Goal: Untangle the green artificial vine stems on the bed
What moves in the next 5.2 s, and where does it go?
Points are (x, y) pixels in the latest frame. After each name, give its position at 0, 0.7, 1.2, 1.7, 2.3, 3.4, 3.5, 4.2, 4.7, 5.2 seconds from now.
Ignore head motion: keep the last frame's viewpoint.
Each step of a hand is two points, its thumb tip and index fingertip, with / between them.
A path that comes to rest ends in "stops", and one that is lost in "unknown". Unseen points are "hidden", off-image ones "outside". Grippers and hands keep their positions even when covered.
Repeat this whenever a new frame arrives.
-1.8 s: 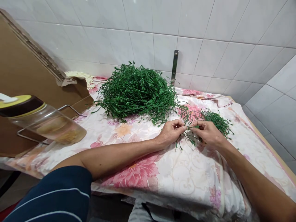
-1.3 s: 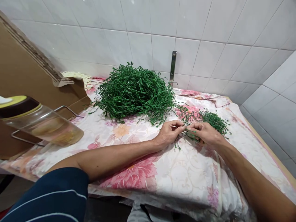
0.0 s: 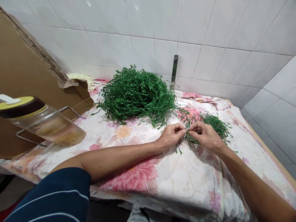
left hand: (189, 131)/(186, 133) (189, 130)/(186, 133) (189, 130)/(188, 129) (188, 129)/(184, 132) (187, 127)/(186, 127) (188, 128)/(186, 131) (189, 127)/(185, 133) (188, 126)/(184, 130) stops
right hand: (188, 133)/(189, 132) (188, 132)/(188, 132) (188, 129)/(191, 130) (190, 131)/(190, 132) (216, 113)/(217, 112) (191, 129)/(190, 130) (191, 129)/(190, 130) (190, 134)/(189, 131) (188, 129)/(187, 131) (189, 129)/(189, 131)

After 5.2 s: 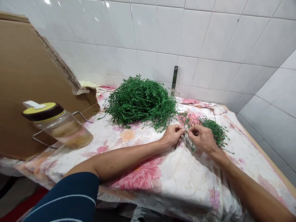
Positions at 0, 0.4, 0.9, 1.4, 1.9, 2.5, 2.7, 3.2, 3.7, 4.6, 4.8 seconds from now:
right hand: (189, 132)/(189, 134) (189, 131)/(189, 133) (188, 129)/(189, 131) (189, 130)/(187, 130) (190, 133)/(189, 135) (189, 134)/(189, 137) (190, 135)/(190, 137) (189, 135)/(189, 137) (192, 131)/(192, 134) (199, 124)/(199, 124) (185, 134)/(187, 133)

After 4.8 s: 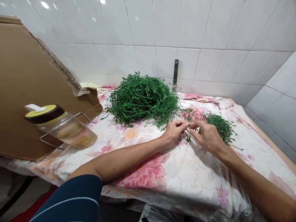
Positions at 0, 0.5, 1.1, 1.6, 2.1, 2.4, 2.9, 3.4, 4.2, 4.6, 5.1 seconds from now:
left hand: (192, 124)/(190, 126) (191, 123)/(190, 124) (191, 125)/(188, 128) (189, 118)/(186, 124) (193, 123)/(189, 125) (194, 124)/(190, 128) (195, 126)/(190, 129) (192, 124)/(187, 127) (193, 126)/(187, 128) (191, 126)/(185, 127) (194, 129)/(187, 129)
right hand: (188, 130)/(190, 129) (187, 127)/(190, 132) (190, 128)/(195, 136) (203, 119)/(204, 125) (205, 118)/(204, 120) (192, 132)/(192, 134) (189, 131)/(192, 137) (190, 129)/(190, 132) (189, 130)/(192, 135) (190, 126)/(194, 133) (189, 132)/(191, 138)

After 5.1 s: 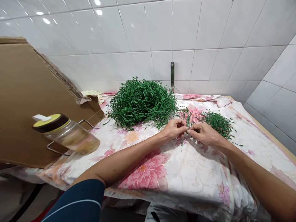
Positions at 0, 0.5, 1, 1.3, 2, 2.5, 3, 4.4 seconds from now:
left hand: (192, 127)/(186, 128) (190, 126)/(185, 127) (192, 126)/(187, 127) (191, 128)/(188, 128) (190, 127)/(187, 128) (190, 126)/(185, 127) (190, 125)/(186, 129) (187, 122)/(183, 127)
right hand: (188, 131)/(190, 137) (185, 130)/(189, 131) (187, 132)/(188, 136) (192, 132)/(193, 139) (189, 128)/(192, 137) (188, 130)/(188, 133) (189, 129)/(188, 130) (221, 109)/(222, 112)

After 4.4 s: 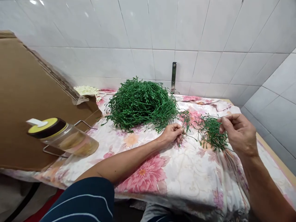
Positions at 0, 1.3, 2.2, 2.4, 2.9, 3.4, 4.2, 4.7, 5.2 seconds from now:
small tangle of green vine stems: (186, 134) (185, 136) (207, 131) hidden hidden hidden hidden hidden hidden
small cluster of green vine stems: (186, 119) (186, 119) (186, 119) (186, 119) (193, 126) (189, 127) (188, 128) (188, 132) (187, 130)
left hand: (187, 129)/(183, 132) (189, 130)/(186, 135) (187, 132)/(188, 129) (189, 133)/(189, 129) (195, 139)/(194, 136) (192, 130)/(186, 132) (190, 129)/(185, 133) (193, 133)/(187, 136) (192, 128)/(185, 133)
right hand: (222, 120)/(222, 122) (186, 137)/(186, 139) (210, 121)/(209, 121) (213, 123)/(215, 115) (196, 124)/(194, 122) (192, 127)/(194, 129) (193, 129)/(193, 130) (193, 130)/(192, 132) (191, 129)/(192, 132)

